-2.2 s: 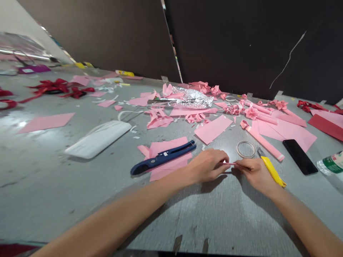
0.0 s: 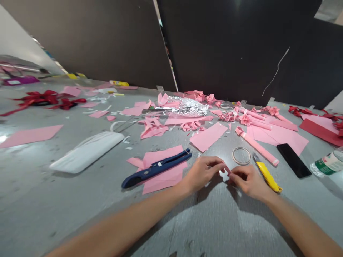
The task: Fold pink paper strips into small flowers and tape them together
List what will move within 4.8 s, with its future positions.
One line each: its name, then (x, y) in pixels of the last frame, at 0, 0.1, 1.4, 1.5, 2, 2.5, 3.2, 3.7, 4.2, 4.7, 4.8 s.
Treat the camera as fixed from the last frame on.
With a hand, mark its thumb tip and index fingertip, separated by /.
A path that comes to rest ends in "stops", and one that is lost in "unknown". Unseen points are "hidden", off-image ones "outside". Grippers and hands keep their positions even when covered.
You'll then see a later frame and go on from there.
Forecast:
folded pink paper strip: (227, 170) (229, 173) (229, 185) (230, 186) (227, 181) (226, 172) (227, 177) (226, 168) (235, 163) (235, 165) (234, 167)
left hand: (226, 165)/(227, 172) (226, 168)/(229, 174) (226, 173)/(232, 174) (227, 172)/(234, 171) (227, 171)/(233, 173) (228, 171)/(233, 174) (227, 172)/(236, 173) (226, 171)/(227, 180) (227, 177)/(230, 180) (231, 181)/(231, 184) (231, 183)/(230, 187)
right hand: (229, 175)/(228, 184) (226, 178)/(226, 187) (223, 177)/(221, 190) (224, 177)/(222, 191) (224, 177)/(224, 190) (224, 176)/(223, 185) (222, 179)/(223, 190) (223, 176)/(225, 176) (229, 170)/(231, 177) (227, 171)/(231, 179) (225, 173)/(230, 182)

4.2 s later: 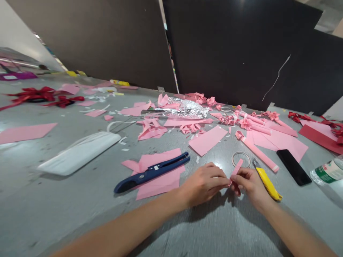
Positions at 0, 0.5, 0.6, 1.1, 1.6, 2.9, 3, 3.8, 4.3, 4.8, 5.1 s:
folded pink paper strip: (236, 170) (236, 173) (235, 175) (228, 196) stops
thin white tape roll: (241, 160) (241, 160) (241, 160) (241, 161) (230, 165) (229, 168) stops
left hand: (226, 183)/(230, 187) (230, 188)/(230, 191) (230, 190)/(229, 194) (232, 212)/(231, 203) (225, 175)/(229, 173) (228, 180)/(225, 177) (226, 177)/(226, 176) (228, 179)/(225, 175) (228, 180)/(223, 176) (229, 186)/(226, 172) (224, 173)/(227, 172)
right hand: (228, 176)/(231, 184) (226, 177)/(231, 186) (225, 180)/(230, 189) (241, 170)/(239, 171) (236, 180)/(229, 178) (231, 179)/(229, 185) (231, 179)/(229, 185) (231, 180)/(227, 185) (230, 180)/(227, 186) (231, 179)/(228, 183) (230, 178)/(229, 184)

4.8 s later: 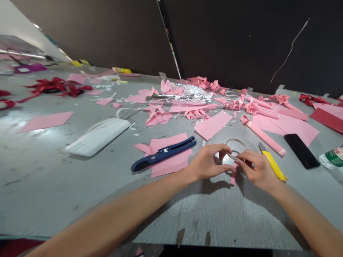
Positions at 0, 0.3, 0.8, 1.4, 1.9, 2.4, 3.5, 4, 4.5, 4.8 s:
thin white tape roll: (236, 149) (237, 151) (240, 153) (241, 151) (236, 153) (240, 150) (243, 149) (250, 135) (247, 138) (247, 138)
left hand: (235, 167)/(231, 154) (230, 155)/(232, 154) (230, 155)/(231, 156) (230, 158)/(234, 153) (229, 160)/(233, 161) (233, 161)/(234, 163) (230, 158)/(236, 160) (222, 140)/(220, 137) (236, 158)/(234, 157) (233, 157)/(235, 159)
right hand: (236, 160)/(234, 164) (235, 159)/(235, 165) (234, 162)/(233, 168) (236, 160)/(234, 164) (235, 160)/(231, 163) (236, 161)/(232, 164) (236, 160)/(231, 161) (246, 146)/(241, 144) (235, 158)/(233, 158) (239, 153)/(239, 157)

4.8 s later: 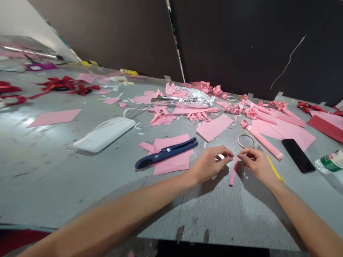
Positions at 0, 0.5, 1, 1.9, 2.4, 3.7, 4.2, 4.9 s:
folded pink paper strip: (234, 173) (239, 166) (239, 165) (239, 164) (233, 175) (230, 175) (237, 180) (236, 169)
left hand: (233, 159)/(234, 160) (229, 176)/(237, 180) (233, 176)/(240, 179) (232, 176)/(237, 180) (234, 177)/(235, 180) (237, 166)/(233, 174) (234, 164)/(234, 170) (233, 153)/(230, 159)
right hand: (238, 155)/(238, 160) (241, 160)/(243, 166) (240, 161)/(243, 166) (240, 159)/(244, 160) (239, 163)/(238, 163) (232, 162)/(233, 168) (230, 167)/(235, 173) (228, 154)/(231, 163)

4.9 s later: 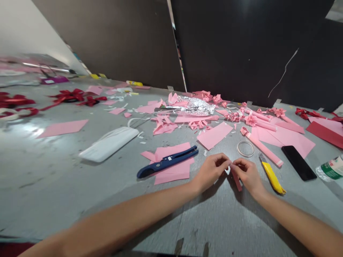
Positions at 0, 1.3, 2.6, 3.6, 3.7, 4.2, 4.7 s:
folded pink paper strip: (236, 178) (231, 174) (232, 176) (233, 163) (233, 162) (245, 159) (243, 158)
right hand: (228, 162)/(231, 171) (231, 163)/(228, 166) (231, 163)/(231, 168) (230, 161)/(232, 167) (232, 161)/(233, 165) (234, 158)/(232, 161) (232, 158)/(231, 163)

